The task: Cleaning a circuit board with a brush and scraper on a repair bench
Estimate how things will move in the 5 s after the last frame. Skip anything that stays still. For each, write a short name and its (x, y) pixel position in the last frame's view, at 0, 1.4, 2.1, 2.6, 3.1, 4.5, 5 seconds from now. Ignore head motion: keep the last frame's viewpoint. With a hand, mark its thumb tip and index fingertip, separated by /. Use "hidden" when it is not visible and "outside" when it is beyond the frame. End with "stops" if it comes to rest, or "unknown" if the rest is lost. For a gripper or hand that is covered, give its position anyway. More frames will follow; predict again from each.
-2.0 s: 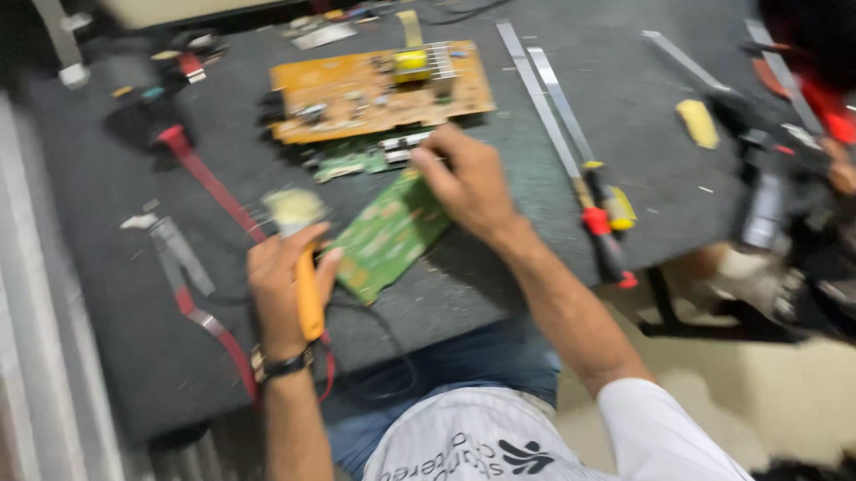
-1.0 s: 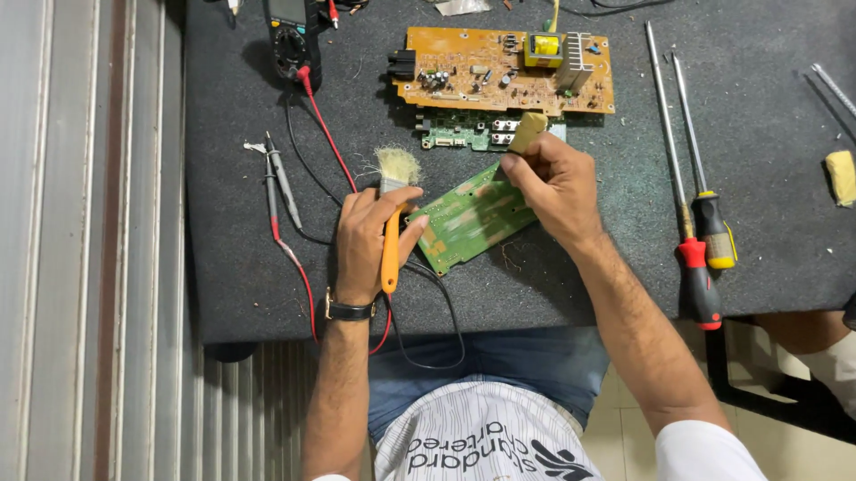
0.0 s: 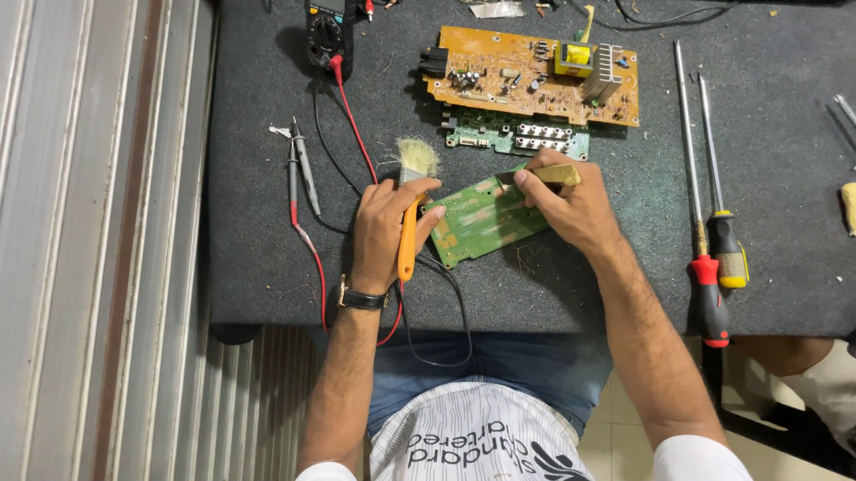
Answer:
scraper blade with yellow taped handle: (548, 176) (546, 176) (540, 177) (542, 187) (538, 207) (494, 199) (488, 201)
left hand: (445, 210)/(439, 185) (443, 208)/(439, 183) (441, 210)/(438, 183) (440, 210)/(437, 184) (442, 216)/(440, 190) (449, 221)/(444, 208) (448, 222)/(444, 207)
right hand: (519, 174)/(523, 185) (515, 176)/(518, 171) (525, 201)/(527, 169) (530, 183)/(538, 183) (535, 213)/(535, 203) (494, 204)/(503, 210) (484, 206)/(495, 214)

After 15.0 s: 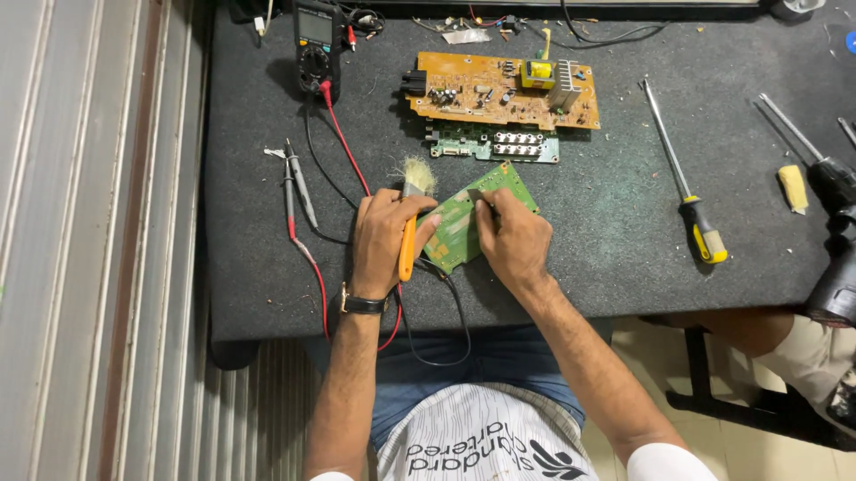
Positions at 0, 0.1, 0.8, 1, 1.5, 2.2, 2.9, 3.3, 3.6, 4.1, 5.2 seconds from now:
scraper blade with yellow taped handle: (481, 199) (477, 202) (471, 205) (471, 205) (471, 204) (470, 205) (471, 204) (469, 205) (473, 201) (471, 204) (506, 192)
right hand: (480, 206)/(483, 201) (475, 209)/(478, 204) (469, 213)/(472, 207) (470, 211)/(472, 209) (472, 211)/(476, 207) (468, 213)/(472, 208) (471, 212)/(473, 207) (469, 211)/(472, 207) (471, 208)/(474, 204) (470, 213)/(473, 209) (521, 197)/(507, 162)

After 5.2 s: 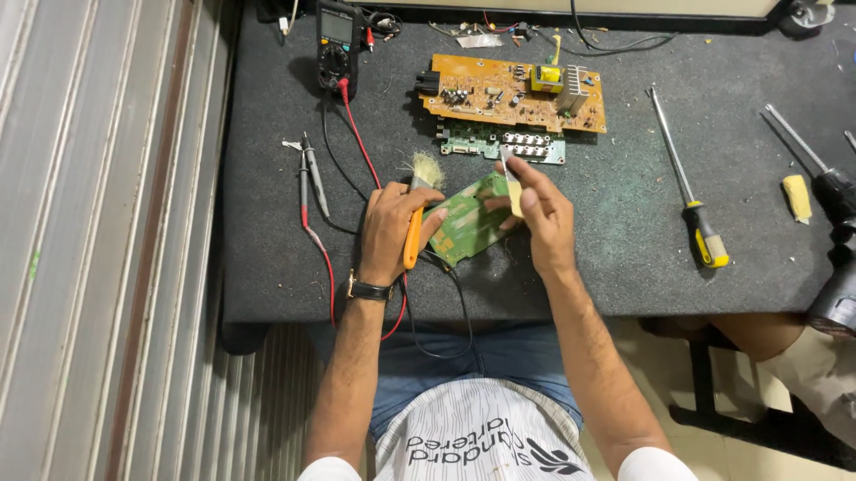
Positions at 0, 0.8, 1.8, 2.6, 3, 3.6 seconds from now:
orange-handled brush: (419, 210) (416, 209) (453, 233) (408, 207) (504, 228) (503, 220)
scraper blade with yellow taped handle: (512, 187) (554, 193) (549, 213) (541, 212) stops
flat green circuit board: (479, 216) (480, 218) (496, 222) (474, 218) stops
left hand: (445, 216)/(442, 201) (439, 211)/(441, 200) (475, 237)/(482, 229) (421, 204)/(418, 174) (519, 226)/(525, 193) (510, 209)/(516, 176)
right hand: (527, 191)/(515, 159) (580, 183)/(527, 189) (535, 201)/(528, 187) (526, 199)/(519, 185) stops

